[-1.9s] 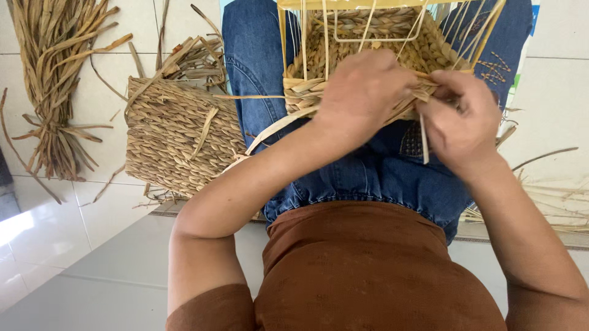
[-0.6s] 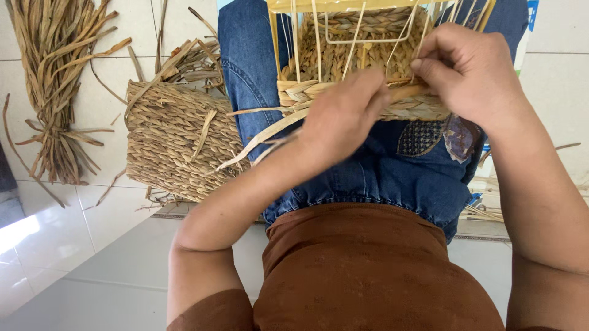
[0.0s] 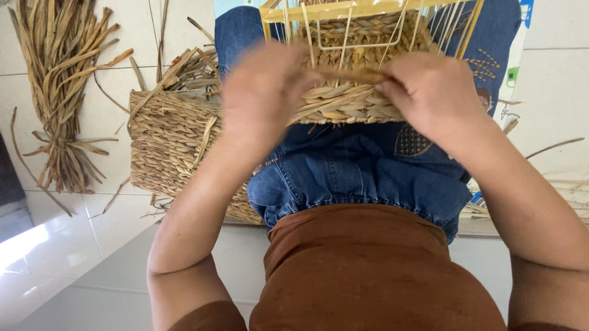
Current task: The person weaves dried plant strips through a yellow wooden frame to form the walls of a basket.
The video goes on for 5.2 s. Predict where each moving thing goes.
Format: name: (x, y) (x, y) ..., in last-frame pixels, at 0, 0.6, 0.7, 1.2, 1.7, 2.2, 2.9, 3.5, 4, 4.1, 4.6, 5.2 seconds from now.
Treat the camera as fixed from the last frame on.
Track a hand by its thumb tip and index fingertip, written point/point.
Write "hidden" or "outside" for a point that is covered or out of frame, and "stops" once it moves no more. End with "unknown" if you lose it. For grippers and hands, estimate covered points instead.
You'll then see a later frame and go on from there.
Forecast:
dried plant weaving strips: (345, 76) (358, 70) (349, 73) (366, 85) (360, 93) (364, 87) (354, 73) (353, 59) (352, 51) (353, 48) (354, 55) (367, 63)
left hand: (321, 76)/(313, 63) (369, 89)/(380, 98) (374, 102)/(387, 99) (349, 92)/(355, 83) (367, 115)/(353, 111) (349, 75)/(345, 68) (346, 118)/(355, 100) (343, 59)/(346, 50) (343, 77)/(338, 71) (339, 81)/(333, 74) (350, 82)/(335, 76) (348, 87)/(338, 79)
right hand: (377, 83)/(391, 82) (394, 75)/(411, 62) (377, 79)/(392, 70) (386, 64)/(382, 63) (387, 64)/(379, 60) (387, 62)/(394, 58) (367, 68)/(373, 67) (357, 83)/(362, 75) (359, 79)/(366, 56) (359, 84)/(364, 60) (371, 69)/(377, 39) (517, 12)/(521, 15)

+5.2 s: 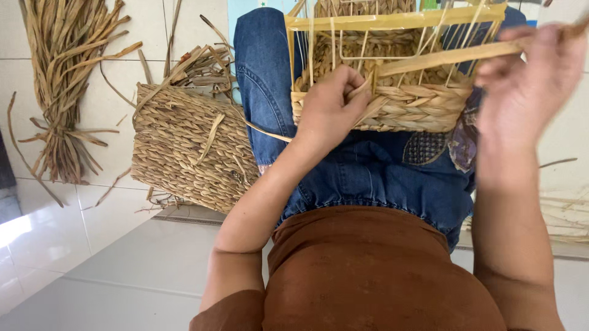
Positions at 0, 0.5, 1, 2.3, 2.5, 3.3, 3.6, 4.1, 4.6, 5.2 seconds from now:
dried plant weaving strips: (387, 72) (342, 108) (319, 102) (362, 90) (357, 89) (357, 94) (336, 100) (345, 100) (324, 95) (318, 71)
left hand: (365, 93)/(356, 85) (326, 130)/(322, 120) (265, 120)/(255, 101) (346, 91)/(356, 81) (346, 91)/(352, 85) (374, 97)/(359, 95) (337, 111)/(341, 110) (338, 95)/(337, 77) (338, 111)/(337, 99) (322, 97)/(330, 85)
right hand: (534, 36)/(537, 38) (323, 111)/(312, 89) (296, 155)/(289, 133) (395, 79)/(394, 78) (373, 88)/(378, 78) (380, 90)/(377, 81) (353, 83)/(365, 82) (357, 93)/(364, 89) (364, 73)/(365, 72) (339, 80)/(346, 78)

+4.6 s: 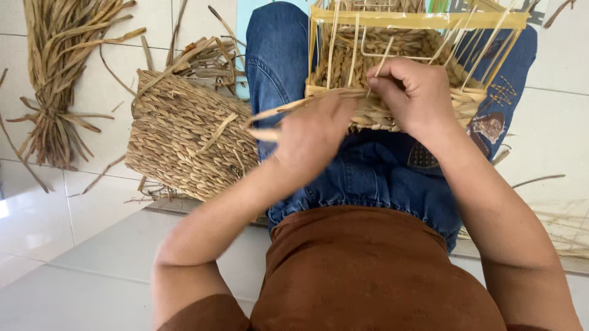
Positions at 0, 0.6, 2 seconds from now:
dried plant weaving strips: (331, 97) (329, 72) (320, 87)
left hand: (345, 114)/(344, 102) (333, 98)/(343, 86) (326, 104)/(331, 94)
right hand: (373, 77)/(373, 76) (348, 83)/(355, 81) (354, 78)/(352, 78)

